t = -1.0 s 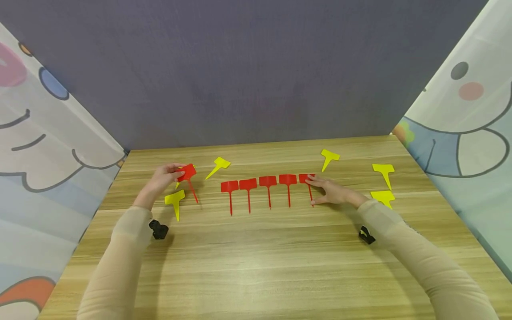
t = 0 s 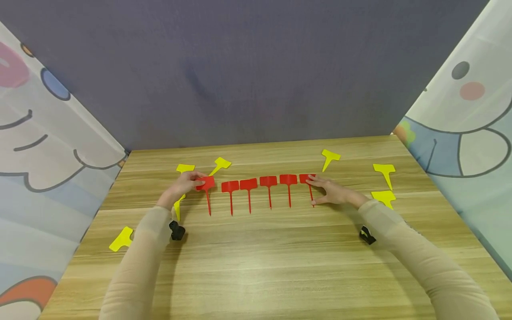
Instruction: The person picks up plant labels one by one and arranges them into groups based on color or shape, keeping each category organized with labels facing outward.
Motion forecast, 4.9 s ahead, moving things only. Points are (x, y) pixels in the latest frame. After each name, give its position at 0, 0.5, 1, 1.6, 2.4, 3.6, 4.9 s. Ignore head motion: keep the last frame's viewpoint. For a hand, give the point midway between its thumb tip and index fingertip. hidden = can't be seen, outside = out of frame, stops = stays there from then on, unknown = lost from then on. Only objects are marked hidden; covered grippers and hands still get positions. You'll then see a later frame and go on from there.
left hand: (201, 180) (205, 182) (207, 185) (207, 186) (208, 187) (197, 185) (143, 208)

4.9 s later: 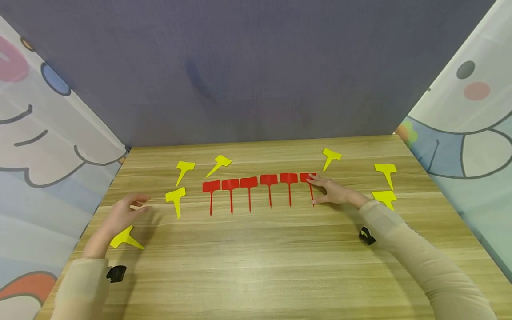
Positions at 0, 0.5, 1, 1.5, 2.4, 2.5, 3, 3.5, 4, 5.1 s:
yellow T-shaped plant label: (126, 238) (126, 238) (126, 238) (126, 236) (126, 236) (126, 235) (126, 235) (126, 236) (131, 229) (177, 218)
left hand: (143, 204) (129, 215) (120, 227) (118, 235) (115, 239) (115, 238) (113, 236) (111, 237) (116, 224) (168, 211)

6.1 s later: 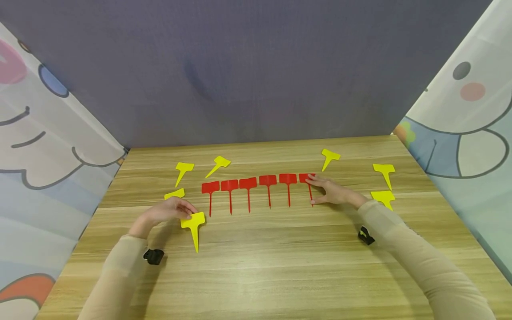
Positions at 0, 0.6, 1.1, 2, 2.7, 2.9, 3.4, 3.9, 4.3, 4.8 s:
left hand: (188, 218) (191, 222) (192, 223) (192, 222) (177, 205) (173, 202) (168, 196) stops

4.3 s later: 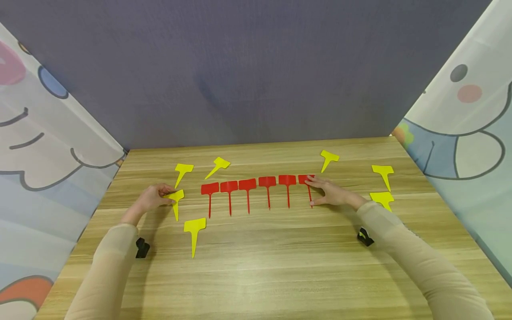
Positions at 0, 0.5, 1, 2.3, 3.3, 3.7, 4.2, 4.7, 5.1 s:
yellow T-shaped plant label: (175, 200) (175, 201) (176, 200) (175, 198) (183, 194) (190, 196) (200, 201) (208, 208) (210, 214)
left hand: (168, 198) (170, 199) (171, 199) (171, 195) (178, 188) (185, 190) (196, 194) (203, 201) (206, 208)

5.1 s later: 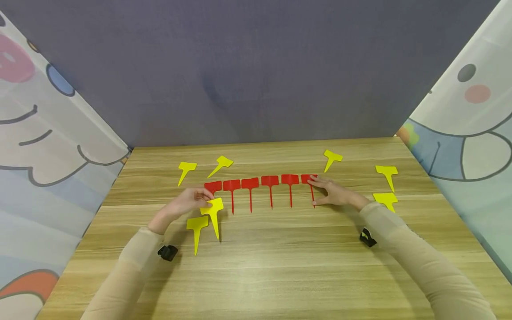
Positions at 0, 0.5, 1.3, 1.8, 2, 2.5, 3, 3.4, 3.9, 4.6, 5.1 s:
yellow T-shaped plant label: (213, 212) (216, 218) (220, 223) stops
left hand: (209, 206) (212, 212) (217, 218) (218, 220) (218, 220) (218, 220) (218, 220) (218, 221) (216, 214) (205, 195) (196, 181)

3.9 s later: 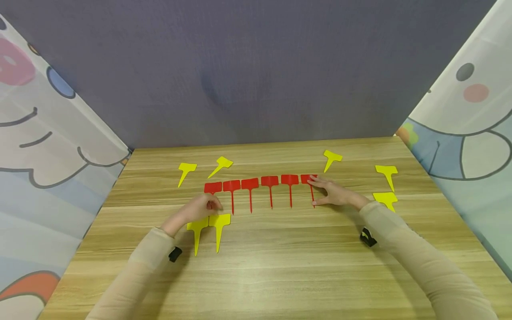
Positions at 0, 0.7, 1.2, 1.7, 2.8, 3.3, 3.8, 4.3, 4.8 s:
left hand: (215, 214) (205, 196) (196, 181) (190, 173) (186, 167) stops

